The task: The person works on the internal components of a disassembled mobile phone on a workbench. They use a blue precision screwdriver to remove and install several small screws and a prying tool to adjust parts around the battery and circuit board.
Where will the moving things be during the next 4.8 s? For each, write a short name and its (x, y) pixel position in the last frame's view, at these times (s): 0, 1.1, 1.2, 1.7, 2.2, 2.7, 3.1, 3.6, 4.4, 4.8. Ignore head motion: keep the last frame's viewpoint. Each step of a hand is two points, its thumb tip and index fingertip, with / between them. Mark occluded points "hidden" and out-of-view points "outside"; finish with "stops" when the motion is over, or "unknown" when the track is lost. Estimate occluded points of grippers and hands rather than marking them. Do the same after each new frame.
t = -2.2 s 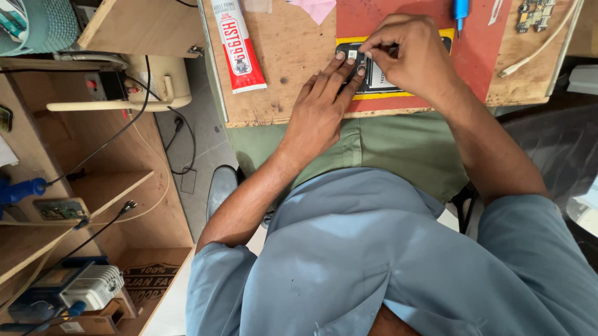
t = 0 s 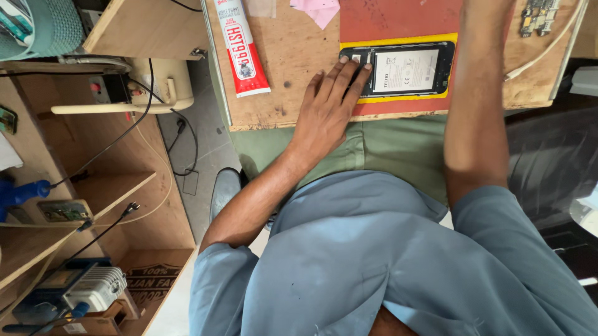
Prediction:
blue precision screwdriver: hidden (371, 8) (373, 21) (364, 34) (369, 37) (380, 35) (390, 33) (406, 29) (422, 22) (416, 28)
left hand: (340, 107)/(364, 66) (322, 75)/(318, 44) (321, 70)/(311, 41) (317, 71)/(312, 64) (318, 73)/(313, 70) (316, 77)/(312, 74) (322, 80)/(316, 77) (331, 89)/(319, 60) (353, 108)/(368, 73) (353, 109)/(367, 69)

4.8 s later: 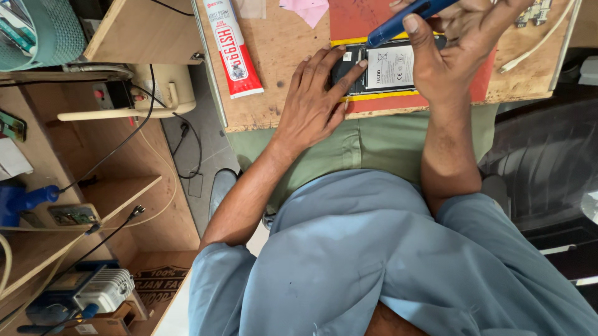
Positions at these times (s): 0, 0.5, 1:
blue precision screwdriver: (407, 19) (408, 16) (399, 28)
right hand: (412, 21)/outside (395, 25)/outside (380, 40)/(424, 10)

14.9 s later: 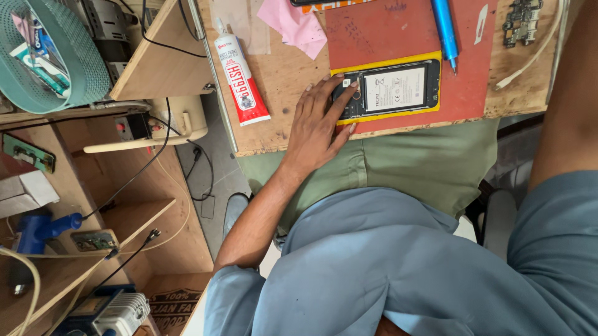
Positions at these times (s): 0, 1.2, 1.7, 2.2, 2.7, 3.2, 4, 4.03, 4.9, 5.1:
blue precision screwdriver: (445, 26) hidden hidden hidden (393, 12) (394, 23) (393, 23) (393, 23) (382, 27) (386, 26)
left hand: (352, 124)/(351, 84) (355, 126)/(353, 82) (355, 126)/(354, 84) (356, 126)/(355, 85) (343, 92)/(338, 58) (359, 51)/(354, 39) (359, 49)/(355, 42) (358, 49)/(354, 43) (335, 31)/(343, 16) (340, 45)/(349, 27)

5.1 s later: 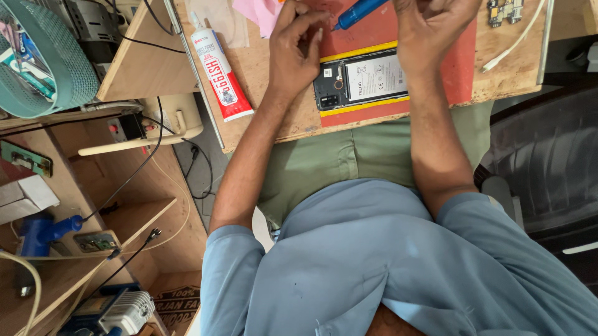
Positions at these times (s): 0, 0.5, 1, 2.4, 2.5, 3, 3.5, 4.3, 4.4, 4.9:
blue precision screwdriver: (361, 10) (364, 10) (361, 13) (336, 47) (328, 55) (313, 63) (316, 58) (310, 66) (308, 66) (350, 33)
left hand: (317, 34)/(325, 15) (330, 34)/(322, 30) (332, 36)/(325, 30) (316, 118)/(308, 62) (316, 117)/(308, 61) (317, 117)/(307, 61) (317, 117)/(307, 63) (317, 118)/(306, 66) (317, 118)/(307, 67) (316, 118)/(310, 62)
right hand: outside outside outside (323, 59)/(354, 19) (319, 66)/(342, 33) (304, 80)/(319, 49) (311, 77)/(320, 48) (308, 80)/(311, 60) (307, 81)/(310, 62) (345, 47)/(397, 0)

